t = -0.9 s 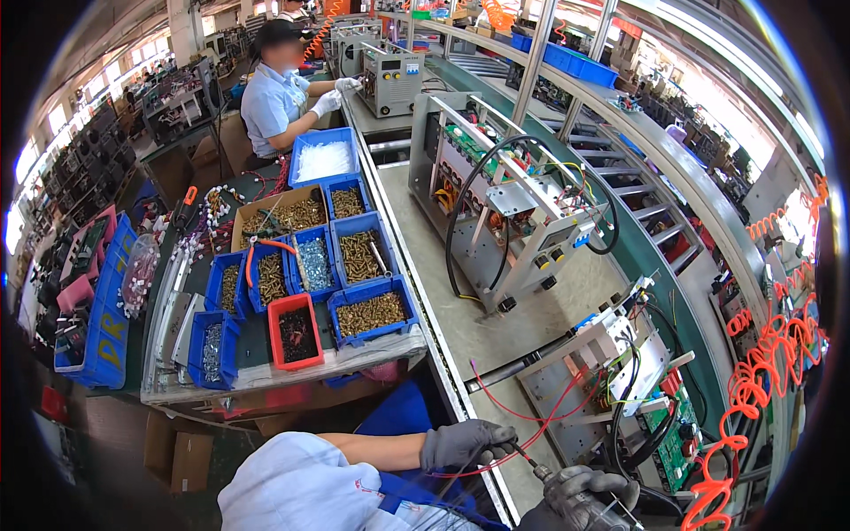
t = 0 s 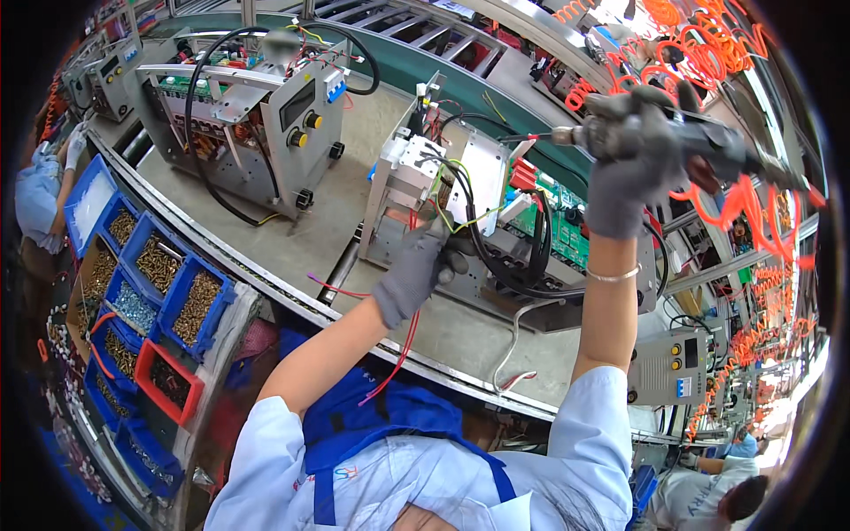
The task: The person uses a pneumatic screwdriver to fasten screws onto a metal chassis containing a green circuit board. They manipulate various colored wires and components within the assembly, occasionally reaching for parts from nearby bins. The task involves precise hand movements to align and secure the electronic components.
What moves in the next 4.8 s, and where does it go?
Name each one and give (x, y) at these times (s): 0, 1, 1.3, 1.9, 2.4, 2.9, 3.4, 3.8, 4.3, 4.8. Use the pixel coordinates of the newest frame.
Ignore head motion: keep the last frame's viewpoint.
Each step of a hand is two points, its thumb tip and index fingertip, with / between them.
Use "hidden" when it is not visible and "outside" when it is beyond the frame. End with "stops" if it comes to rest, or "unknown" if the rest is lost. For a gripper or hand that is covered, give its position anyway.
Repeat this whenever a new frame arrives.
pneumatic screwdriver: (664, 139) (567, 60) (548, 46) (638, 95) (621, 326) (594, 316) (618, 322) (649, 172) (613, 131) (588, 99)
left hand: (440, 217)/(462, 231) (444, 219)/(457, 234) (442, 218)/(455, 231) (422, 263)/(441, 268) (423, 256)/(435, 261) (420, 245)/(445, 254) (421, 231)/(459, 251) (426, 213)/(461, 232) (429, 209)/(463, 224) (422, 258)/(438, 249)
right hand: (650, 109)/(646, 82) (534, 51)/(548, 46) (519, 40)/(531, 36) (606, 61)/(594, 40) (615, 336)/(639, 255) (595, 316)/(609, 252) (625, 320)/(669, 234) (634, 146)/(652, 99) (589, 115)/(579, 93) (559, 98)/(542, 94)

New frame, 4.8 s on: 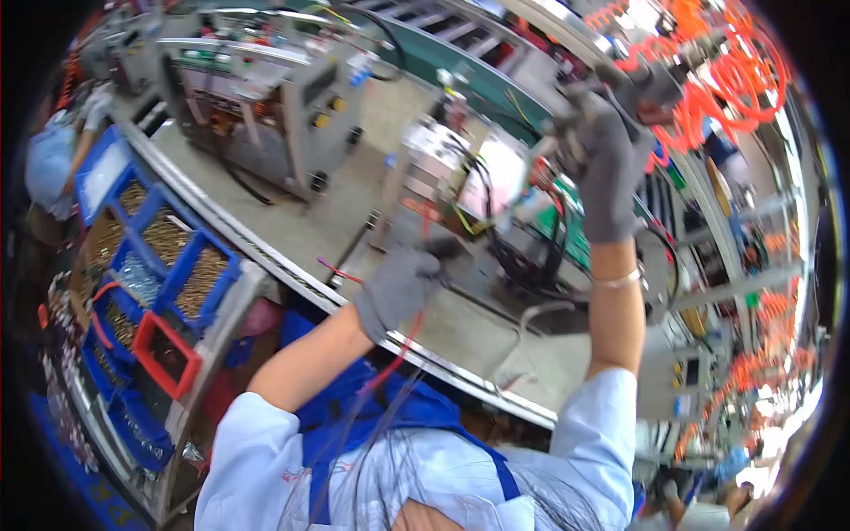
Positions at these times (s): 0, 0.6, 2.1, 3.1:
pneumatic screwdriver: (622, 106) (578, 381) (676, 220) (580, 67)
left hand: (439, 250)/(456, 243) (429, 257)/(449, 266) (516, 234)/(508, 258) (521, 244)/(519, 262)
right hand: (593, 101)/(577, 96) (625, 414)/(633, 368) (664, 189)/(699, 149) (549, 59)/(546, 45)

